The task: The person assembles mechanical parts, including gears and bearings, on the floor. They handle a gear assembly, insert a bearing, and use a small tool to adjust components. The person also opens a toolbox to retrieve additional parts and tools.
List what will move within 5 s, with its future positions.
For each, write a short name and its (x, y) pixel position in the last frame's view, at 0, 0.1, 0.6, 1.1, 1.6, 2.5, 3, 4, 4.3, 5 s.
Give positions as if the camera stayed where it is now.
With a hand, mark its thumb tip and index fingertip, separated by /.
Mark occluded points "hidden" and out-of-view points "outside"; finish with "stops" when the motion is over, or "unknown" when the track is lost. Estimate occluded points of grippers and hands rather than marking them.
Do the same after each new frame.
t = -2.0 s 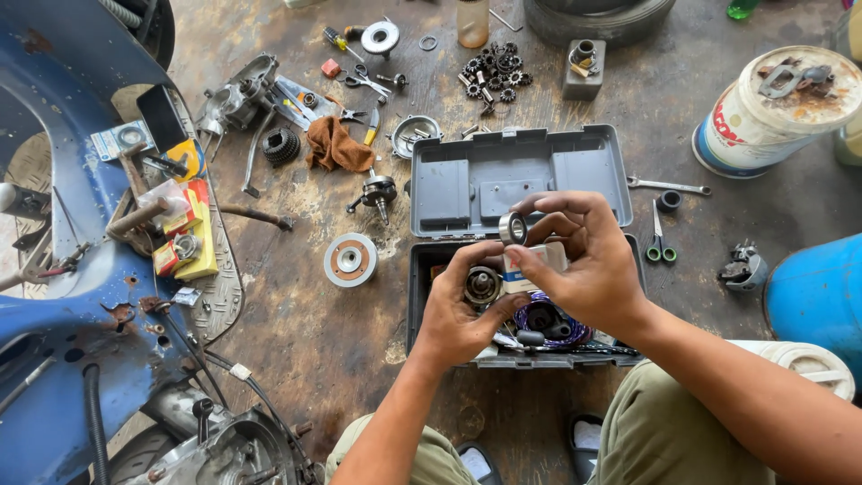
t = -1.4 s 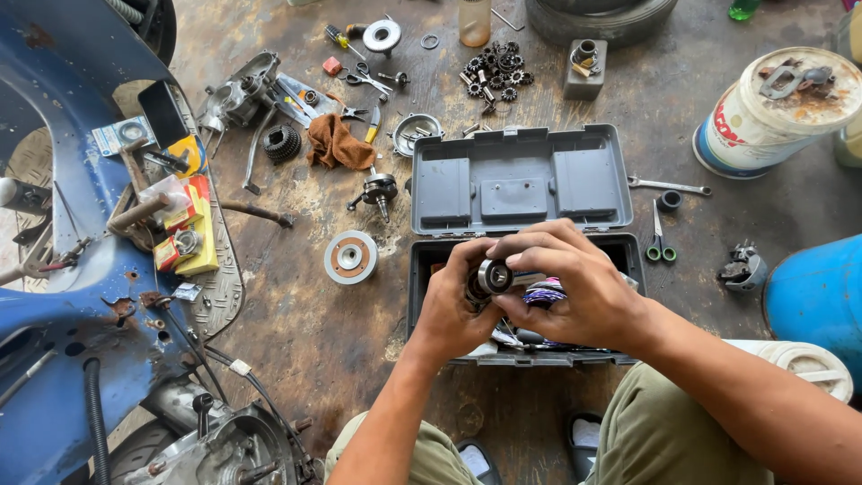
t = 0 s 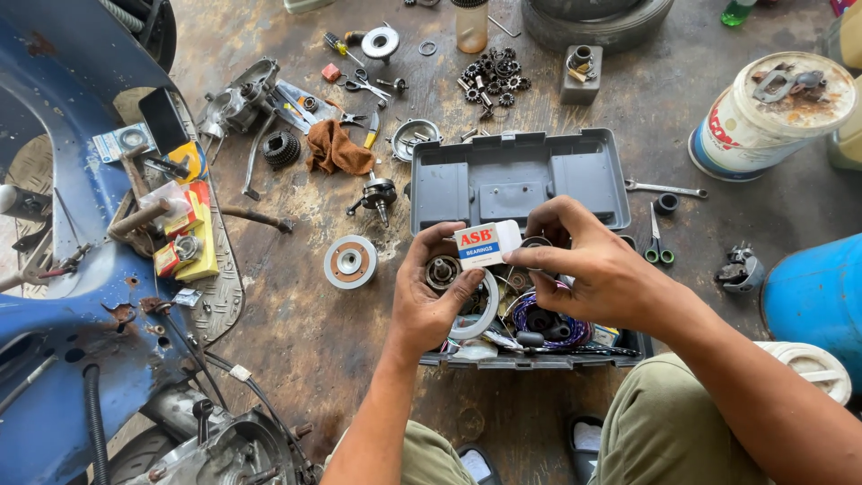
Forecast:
metal camshaft with bearing: (442, 272) (442, 272) (450, 274) (448, 272) (446, 273) (465, 269) (459, 269) (457, 265) (447, 273) (451, 275)
white ASB bearing box: (482, 244) (483, 244) (491, 251) (489, 247) (486, 248) (493, 247) (484, 242) (486, 249) (486, 260) (530, 367)
left hand: (484, 272)/(461, 226) (483, 270)/(460, 224) (494, 279)/(476, 229) (489, 273)/(472, 226) (486, 273)/(470, 224) (481, 256)/(476, 226) (474, 252)/(465, 223) (473, 252)/(476, 229) (471, 260)/(484, 240) (476, 259)/(456, 254)
right hand: (537, 267)/(513, 259) (537, 270)/(515, 266) (529, 256)/(524, 220) (537, 262)/(542, 231) (522, 257)/(523, 233) (509, 267)/(507, 230) (498, 256)/(512, 216) (495, 267)/(499, 258) (480, 286)/(490, 253) (536, 389)/(540, 368)

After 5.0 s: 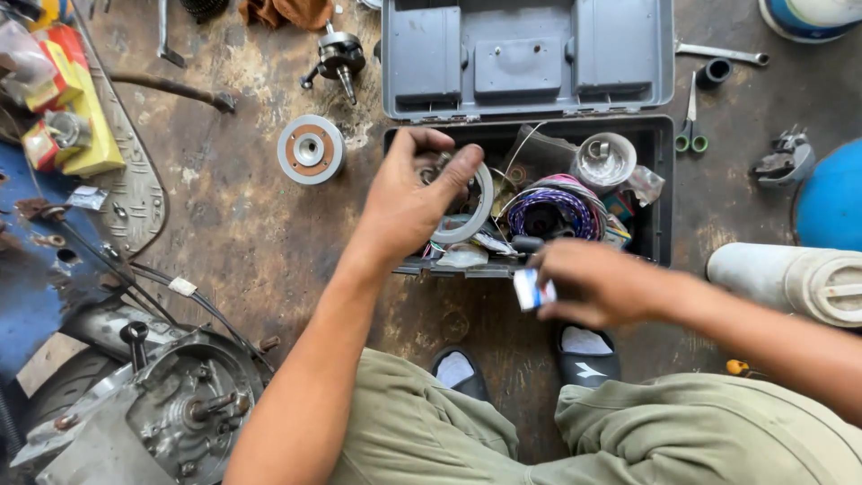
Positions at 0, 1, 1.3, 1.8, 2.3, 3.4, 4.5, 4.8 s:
metal camshaft with bearing: (438, 175) (492, 180) (490, 178) (503, 176) (499, 178) (518, 187) (500, 167) (501, 169)
clear plastic bag: (541, 151) (552, 147) (547, 155) (589, 127) (598, 129) (603, 136) (514, 135) (566, 122)
left hand: (475, 152)/(446, 143) (504, 207)/(505, 140) (499, 203)/(502, 168) (514, 198)/(515, 163) (504, 205)/(505, 163) (527, 217)/(530, 145) (515, 194)/(507, 135) (509, 197)/(506, 139)
right hand: (540, 315)/(546, 291) (564, 163)/(580, 137) (566, 165)/(571, 156) (610, 113)/(614, 96) (630, 95)/(625, 96) (632, 107)/(629, 111) (533, 153)/(508, 152) (670, 121)/(661, 110)

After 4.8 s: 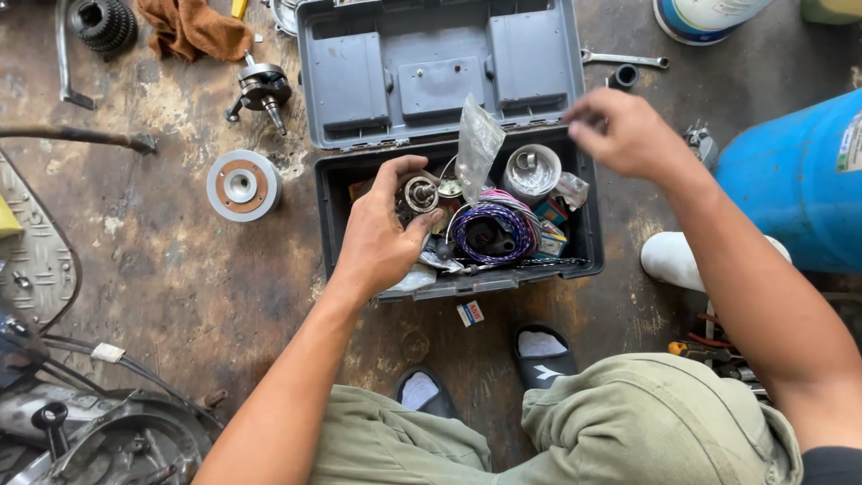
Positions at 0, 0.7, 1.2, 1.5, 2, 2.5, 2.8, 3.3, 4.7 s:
metal camshaft with bearing: (420, 194) (468, 204) (467, 205) (473, 206) (458, 210) (475, 240) (473, 246) (468, 239) (460, 236)
small plastic-wrapped part: (572, 189) (611, 158) (542, 168) (538, 176) stops
blue bearing box: (550, 212) (550, 212) (550, 212) (549, 209) (565, 228) (548, 265) (550, 259) (504, 279) (587, 303)
left hand: (432, 220)/(421, 164) (480, 233)/(475, 175) (481, 233)/(476, 176) (485, 233)/(482, 178) (477, 230)/(487, 197) (516, 242)/(514, 235) (511, 237)/(496, 216) (515, 226)/(505, 208) (477, 261)/(448, 179)
right hand: (579, 129)/(571, 119) (624, 156)/(611, 154) (544, 177)/(549, 167) (554, 228)/(563, 215) (583, 235)/(585, 218) (544, 251)/(542, 229) (550, 202)/(522, 193) (523, 183)/(510, 156) (499, 272)/(496, 221)

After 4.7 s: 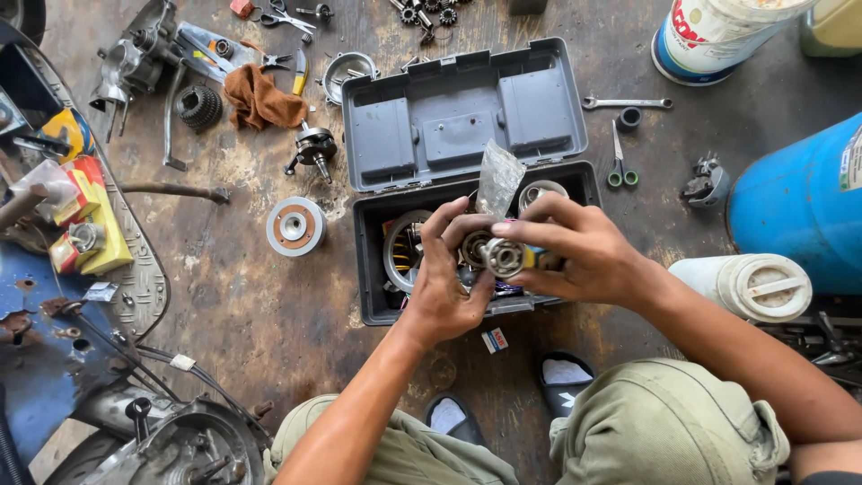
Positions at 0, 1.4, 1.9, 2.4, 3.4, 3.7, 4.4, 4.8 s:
metal camshaft with bearing: (475, 249) (463, 270) (463, 263) (468, 254) hidden hidden (469, 257) (465, 258)
blue bearing box: (539, 257) (522, 272) (522, 263) (542, 243) (528, 227) (536, 230) (526, 224) (522, 226)
open steel ball bearing: (502, 256) (489, 268) (488, 263) (520, 234) (522, 257) (515, 250) hidden hidden
left hand: (493, 272)/(462, 200) (499, 273)/(454, 212) (499, 267)/(459, 213) (483, 269)/(494, 234) (526, 265)/(527, 248) (521, 261)/(520, 244) (504, 241)/(489, 231) (505, 249)/(495, 233)
right hand: (509, 277)/(503, 232) (505, 285)/(487, 258) (499, 279)/(487, 244) (518, 260)/(521, 211) (546, 202)/(529, 197) (550, 202)/(532, 200) (542, 212)/(525, 195) (535, 220)/(520, 193)

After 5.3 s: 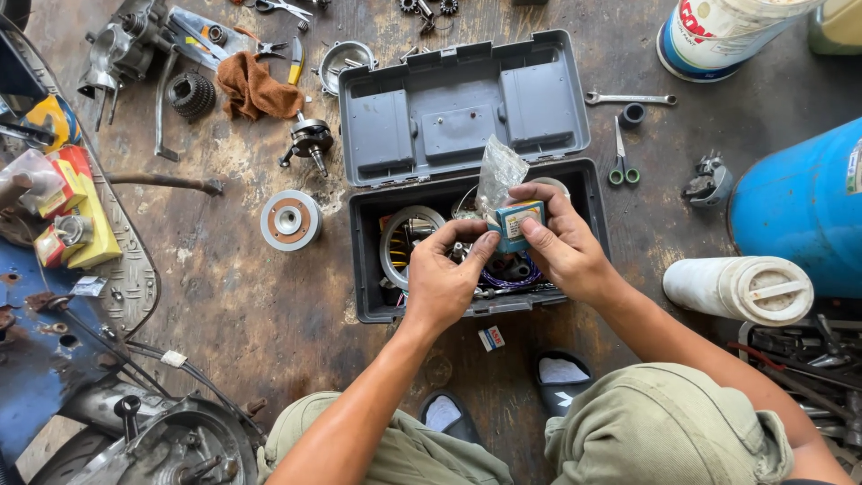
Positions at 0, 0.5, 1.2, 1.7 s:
metal camshaft with bearing: (459, 251) (453, 248) (474, 259) (453, 233)
blue bearing box: (519, 224) (514, 224) (514, 218) (533, 199)
left hand: (496, 237)/(491, 228) (486, 233)/(486, 225) (500, 243)/(496, 213) (473, 228)/(455, 185)
right hand: (533, 218)/(519, 191) (530, 217)/(517, 189) (512, 231)/(508, 189) (536, 205)/(530, 177)

